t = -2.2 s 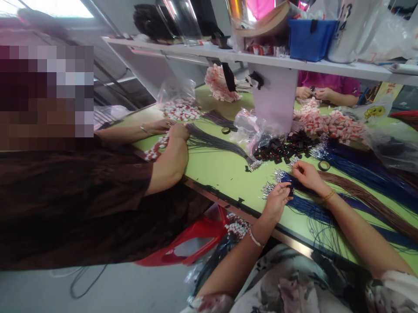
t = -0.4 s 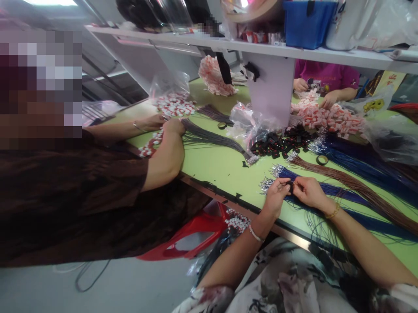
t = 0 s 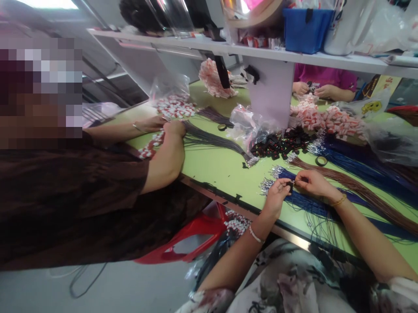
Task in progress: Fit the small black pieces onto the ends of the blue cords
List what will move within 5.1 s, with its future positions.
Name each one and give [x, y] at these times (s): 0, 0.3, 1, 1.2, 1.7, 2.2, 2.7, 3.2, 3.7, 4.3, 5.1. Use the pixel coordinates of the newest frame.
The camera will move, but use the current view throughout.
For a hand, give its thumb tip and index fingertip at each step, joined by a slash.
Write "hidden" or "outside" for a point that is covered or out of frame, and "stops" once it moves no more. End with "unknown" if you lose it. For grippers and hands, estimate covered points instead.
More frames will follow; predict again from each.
small black connector: hidden hidden hidden hidden [264, 156] [258, 170] [272, 182] [276, 185] [277, 185] [276, 193] [278, 188]
left hand: [291, 186]/[290, 182] [317, 230]/[331, 225] [300, 202]/[303, 198] [268, 158]/[271, 151] [264, 159]/[266, 152] [259, 171]/[257, 165] [273, 183]/[273, 175] [276, 186]/[277, 179] [277, 189]/[276, 181] [278, 195]/[276, 188] [279, 189]/[277, 183]
right hand: [299, 183]/[298, 186] [307, 155]/[306, 157] [289, 191]/[288, 192] [288, 190]/[289, 192] [289, 190]/[291, 194] [296, 187]/[301, 190] [283, 184]/[285, 187] [286, 188]/[288, 193] [285, 190]/[287, 196] [283, 191]/[284, 198] [286, 169]/[287, 172]

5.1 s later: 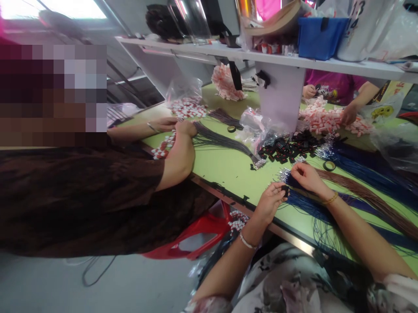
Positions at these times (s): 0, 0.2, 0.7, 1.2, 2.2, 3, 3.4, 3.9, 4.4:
small black connector: [285, 191] [286, 188] [288, 189] [289, 192] [295, 188] [294, 188] [296, 191] [297, 191] hidden
left hand: [287, 192]/[284, 186] [286, 190]/[284, 185] [287, 191]/[286, 184] [291, 193]/[288, 186] [296, 188]/[294, 184] [294, 189]/[293, 183] [297, 191]/[295, 185] [299, 192]/[296, 187] [340, 274]/[359, 272]
right hand: [294, 173]/[294, 176] [292, 180]/[293, 183] [296, 193]/[299, 198] [294, 193]/[297, 198] [305, 164]/[305, 165] [303, 191]/[302, 196] [302, 192]/[303, 197] [302, 190]/[304, 196] [295, 199]/[294, 198]

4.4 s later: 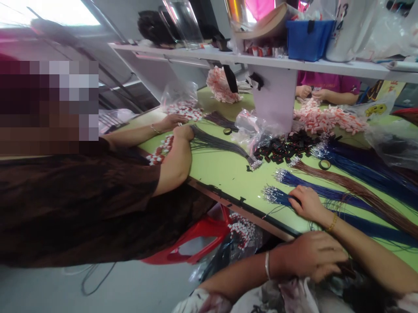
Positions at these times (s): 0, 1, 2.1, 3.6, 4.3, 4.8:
right hand: [291, 199]/[291, 198] [292, 197]/[293, 200] [285, 193]/[288, 198] [301, 177]/[301, 180] [290, 181]/[292, 185] [292, 194]/[295, 198]

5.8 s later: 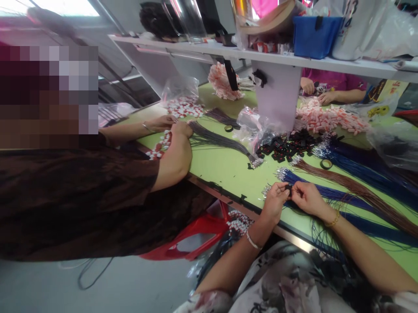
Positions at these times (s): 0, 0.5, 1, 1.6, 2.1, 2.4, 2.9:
right hand: [294, 194]/[296, 199] [309, 172]/[309, 173] [305, 168]/[306, 171] [298, 189]/[300, 193] [298, 191]/[300, 196] stops

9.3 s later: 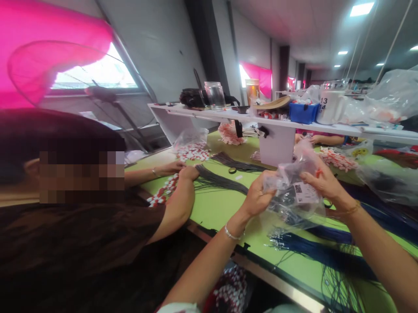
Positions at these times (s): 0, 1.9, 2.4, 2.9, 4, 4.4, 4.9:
small black connector: hidden hidden hidden hidden hidden [272, 208] [262, 206]
left hand: [278, 188]/[278, 180] [304, 279]/[308, 242] [293, 251]/[294, 234] [291, 248]/[293, 234] [277, 212]/[279, 210] [271, 214]/[275, 208] [264, 211]/[262, 202]

